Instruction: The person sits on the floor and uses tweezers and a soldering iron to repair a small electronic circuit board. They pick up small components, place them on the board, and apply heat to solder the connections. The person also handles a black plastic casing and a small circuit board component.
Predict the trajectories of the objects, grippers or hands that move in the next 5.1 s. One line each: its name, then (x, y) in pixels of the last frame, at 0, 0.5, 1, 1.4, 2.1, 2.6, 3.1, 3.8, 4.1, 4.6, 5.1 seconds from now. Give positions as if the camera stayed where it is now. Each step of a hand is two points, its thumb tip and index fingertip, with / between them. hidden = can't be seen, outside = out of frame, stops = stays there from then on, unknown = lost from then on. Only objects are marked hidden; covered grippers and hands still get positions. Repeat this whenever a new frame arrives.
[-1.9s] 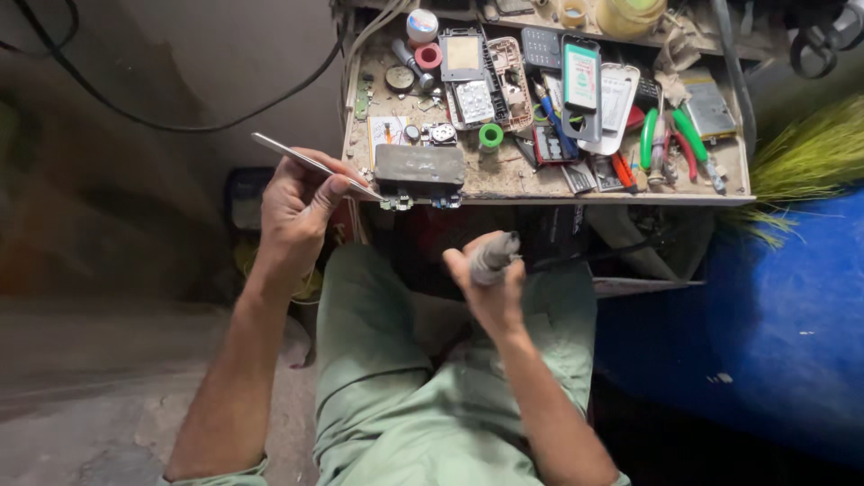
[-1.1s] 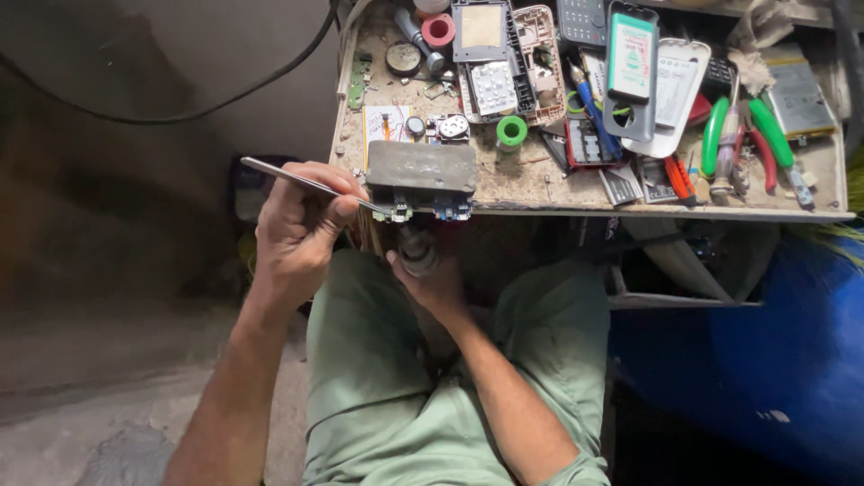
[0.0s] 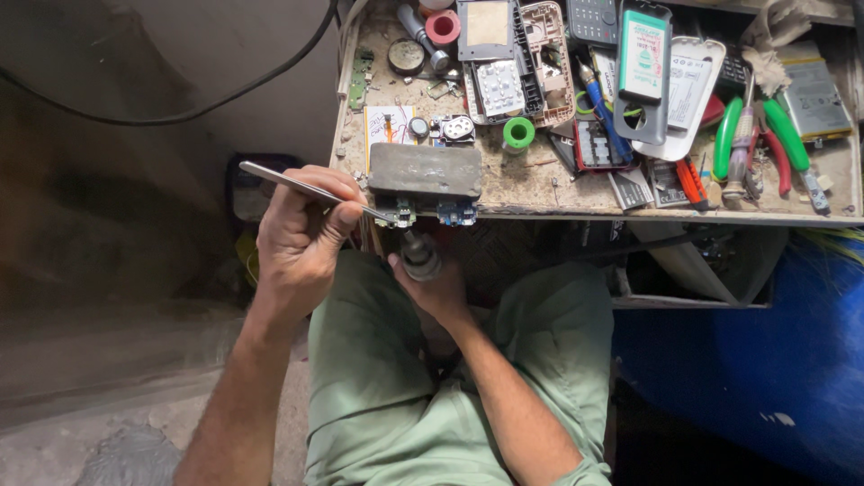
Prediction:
left hand: (359, 207)/(347, 195) (362, 208)/(349, 194) (364, 207)/(352, 196) (364, 208)/(352, 196) (366, 210)/(353, 199) (365, 210)/(351, 199) (369, 213)/(355, 202) stops

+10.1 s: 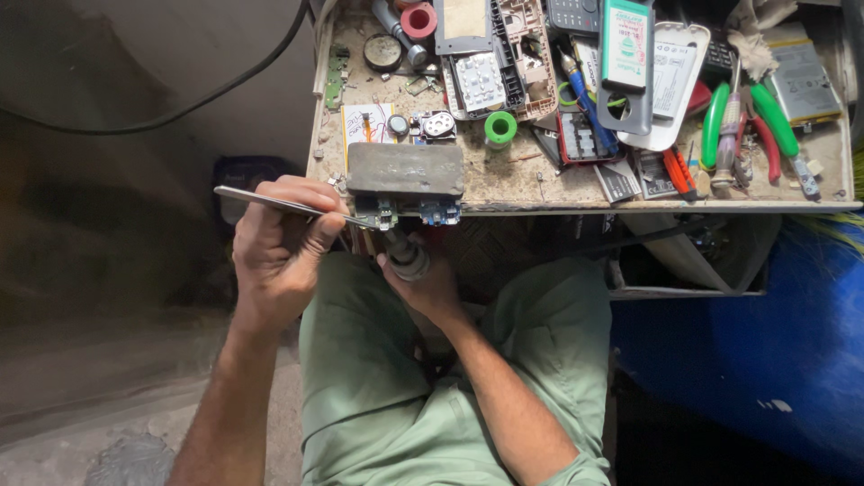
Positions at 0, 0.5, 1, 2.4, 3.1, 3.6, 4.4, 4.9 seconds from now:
metal tweezers: (294, 207) (291, 207) (287, 204) (270, 201) (258, 202) (275, 202) (291, 201) (288, 205)
gray hot air soldering gun: (408, 258) (408, 258) (407, 259) (412, 264) (558, 272) (595, 224) (664, 142) (694, 133)
left hand: (345, 219)/(323, 205) (342, 218)/(321, 204) (337, 215)/(318, 203) (314, 217)/(298, 201) (305, 214)/(284, 196) (321, 213)/(302, 194) (336, 209)/(316, 192) (333, 214)/(313, 196)
right hand: (380, 262)/(398, 247) (380, 261)/(398, 249) (380, 262)/(398, 251) (386, 271)/(402, 254) (504, 285)/(525, 283) (535, 248)/(557, 244) (614, 181)/(636, 166) (636, 173)/(649, 167)

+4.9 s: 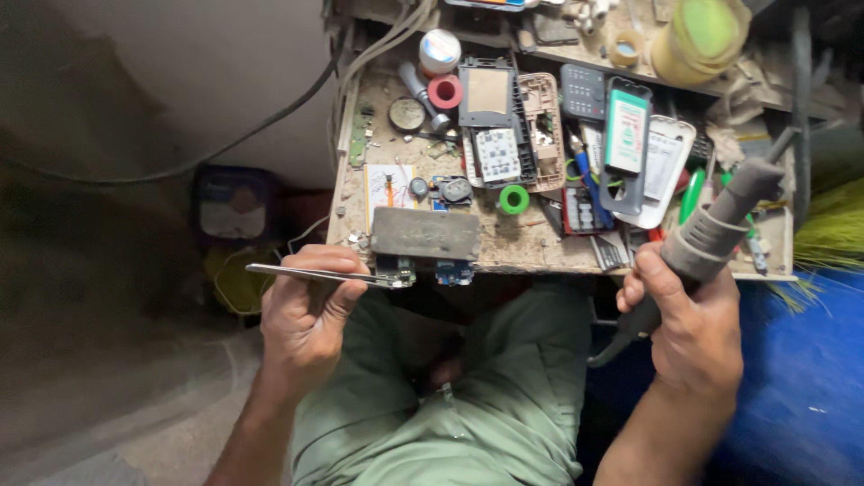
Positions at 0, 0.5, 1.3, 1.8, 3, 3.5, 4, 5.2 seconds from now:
metal tweezers: (321, 274) (310, 270) (304, 264) (303, 262) (302, 261) (305, 265) (303, 267) (497, 319)
gray hot air soldering gun: (705, 243) outside outside outside (753, 23) stops
tiny silver connector component: (398, 282) (398, 282) (398, 282) (398, 282) (398, 282) (398, 282) (385, 276) (490, 249)
left hand: (365, 283)/(347, 266) (353, 280)/(339, 266) (344, 273)/(331, 260) (346, 273)/(332, 258) (342, 271)/(327, 259) (343, 275)/(329, 258) (345, 278)/(331, 260) (479, 340)/(510, 298)
right hand: (643, 257)/(653, 250) (791, 110)/(828, 58) outside outside (814, 64)/(830, 37) unknown

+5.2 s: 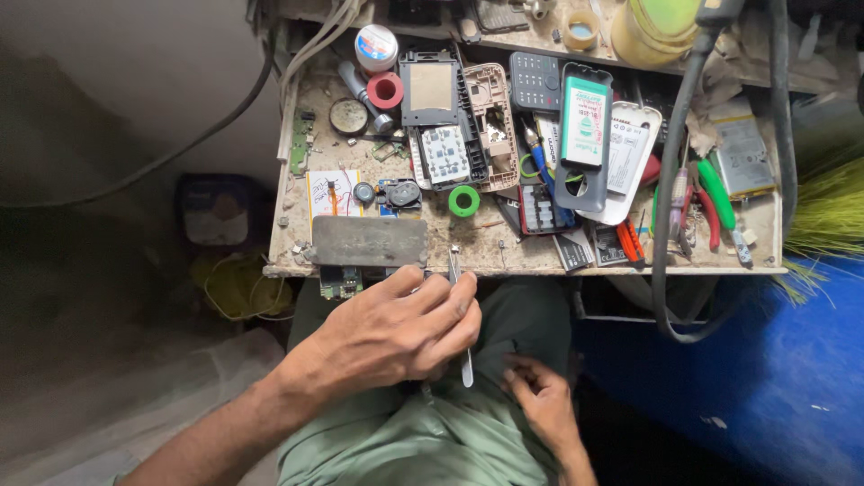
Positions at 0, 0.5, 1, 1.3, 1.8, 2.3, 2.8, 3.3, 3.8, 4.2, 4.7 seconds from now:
metal tweezers: (460, 321) (415, 375) (379, 404) (354, 394) (353, 391) (349, 388) (353, 386) (350, 388) (421, 342) (414, 348) (405, 346)
tiny silver connector component: (455, 248) (454, 248) (454, 248) (454, 248) (454, 248) (450, 251) (444, 289) (439, 325) (435, 360) (430, 369) (426, 368)
left hand: (443, 343)/(472, 300) (426, 365)/(424, 338) (406, 400)/(389, 386) (381, 395)/(362, 379) (375, 394)/(358, 379) (371, 391)/(354, 378) (371, 391)/(354, 377) (367, 393)/(355, 380) (421, 369)/(432, 365) (418, 372)/(429, 374) (409, 369)/(423, 378)
right hand: (508, 375)/(505, 360) (509, 370)/(508, 356) (492, 274)/(489, 253) (482, 274)/(468, 251) (483, 261)/(471, 243) (461, 257)/(449, 242) (470, 247)/(466, 229) (485, 242)/(486, 232) (435, 366)/(438, 357) (427, 382)/(432, 367) (427, 383)/(429, 368)

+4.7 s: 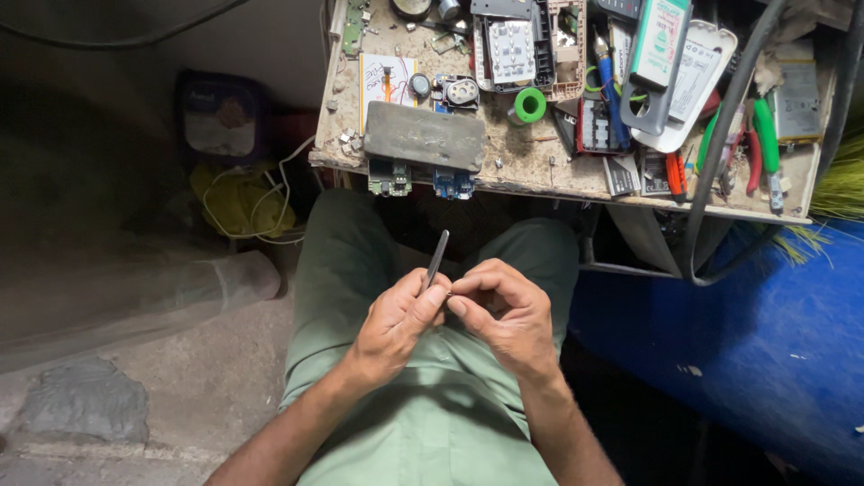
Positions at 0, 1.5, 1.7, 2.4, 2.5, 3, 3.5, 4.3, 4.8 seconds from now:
metal tweezers: (433, 267) (424, 278) (422, 277) (424, 281) (426, 283) (419, 271) (416, 279) (408, 279) (408, 279)
left hand: (437, 290)/(447, 301) (436, 295)/(437, 290) (434, 294)/(436, 288) (433, 297)/(435, 289) (434, 296)/(435, 287) (425, 291)/(439, 296) (422, 293)/(440, 300) (424, 303)/(429, 310) (423, 300)/(430, 308)
right hand: (454, 305)/(456, 291) (449, 303)/(451, 290) (445, 306)/(452, 294) (441, 304)/(451, 289) (442, 305)/(451, 289) (439, 309)/(447, 290) (435, 314)/(444, 292) (446, 308)/(438, 295) (441, 309)/(436, 296)

